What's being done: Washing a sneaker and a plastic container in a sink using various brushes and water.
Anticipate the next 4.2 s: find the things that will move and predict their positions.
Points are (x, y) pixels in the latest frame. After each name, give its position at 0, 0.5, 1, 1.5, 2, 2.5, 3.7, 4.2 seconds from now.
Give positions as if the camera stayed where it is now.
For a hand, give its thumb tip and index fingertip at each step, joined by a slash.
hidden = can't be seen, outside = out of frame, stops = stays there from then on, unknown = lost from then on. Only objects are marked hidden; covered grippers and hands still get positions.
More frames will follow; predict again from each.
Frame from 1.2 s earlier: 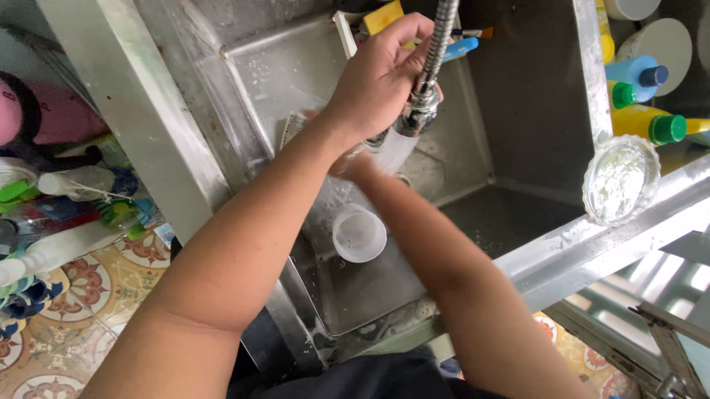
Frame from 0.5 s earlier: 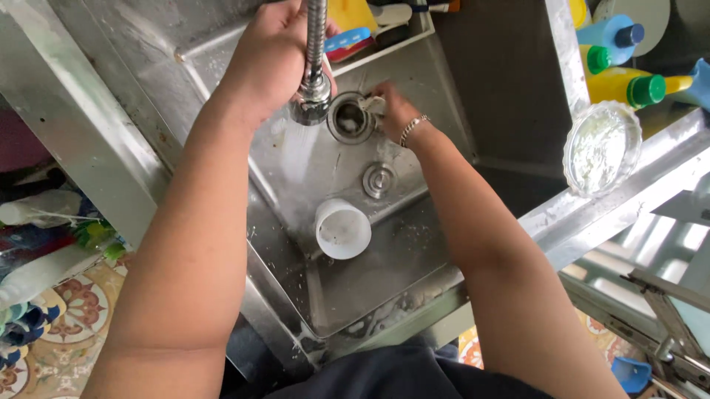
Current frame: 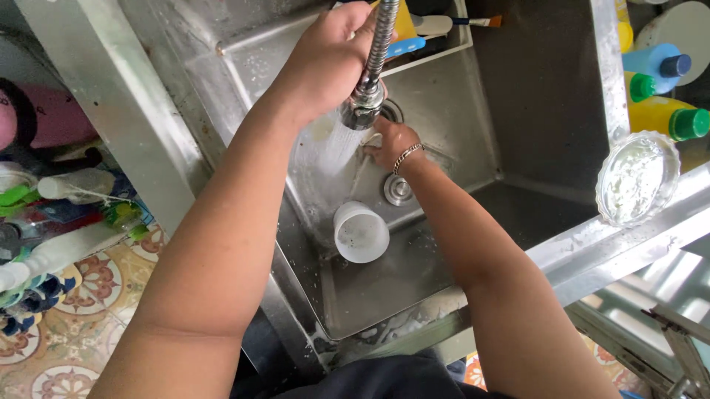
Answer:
flexible chrome faucet sprayer: (366, 91) (360, 76) (285, 17) hidden outside outside hidden hidden
blue toothbrush: (404, 47) (396, 72) (347, 19) (370, 3) outside outside outside outside
crumpled white wrapper scraps: (372, 141) (378, 142) (311, 128) (366, 141) hidden hidden (386, 100) (412, 94)
left hand: (382, 11)/(390, 33) (396, 111)/(393, 76) (325, 60)/(337, 20) (343, 32)/(330, 11) (306, 24)/(299, 7) (311, 31)/(313, 2) (355, 34)/outside (352, 39)/outside
right hand: (367, 152)/(375, 127) (382, 147)/(378, 121) (322, 130)/(312, 109) (376, 146)/(359, 111) (313, 80)/(317, 43) (308, 94)/(306, 70) (391, 122)/(401, 98) (402, 118)/(414, 107)

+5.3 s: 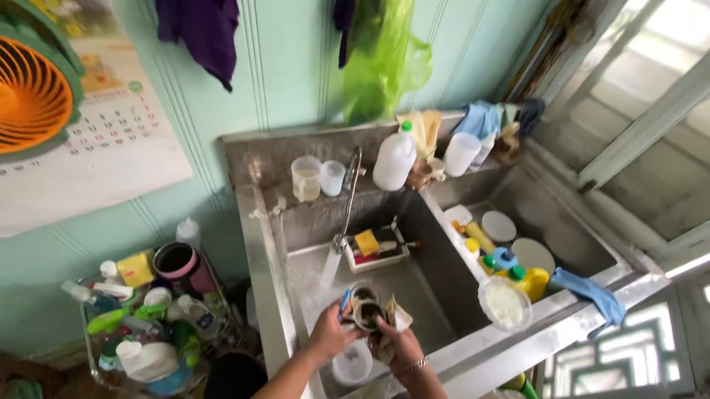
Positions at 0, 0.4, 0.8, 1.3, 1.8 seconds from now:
blue toothbrush: (345, 299) (365, 204) (384, 110) (357, 139) (328, 124)
crumpled white wrapper scraps: (396, 319) (420, 327) (441, 334) (413, 88) (264, 58)
metal drain strainer basket: (367, 314) (395, 317) (411, 316) (371, 90) hidden
green plastic bag: (383, 61) (383, 61) (343, 42) (300, 38) (212, 3)
left hand: (368, 336)/(354, 308) (368, 220)/(366, 200) (365, 113)/(369, 107) (330, 140)/(336, 134) (301, 119)/(306, 120)
right hand: (379, 321)/(375, 325) (402, 321)/(397, 323) (427, 336)/(422, 330) (382, 88)/(389, 83) (279, 83)/(271, 53)

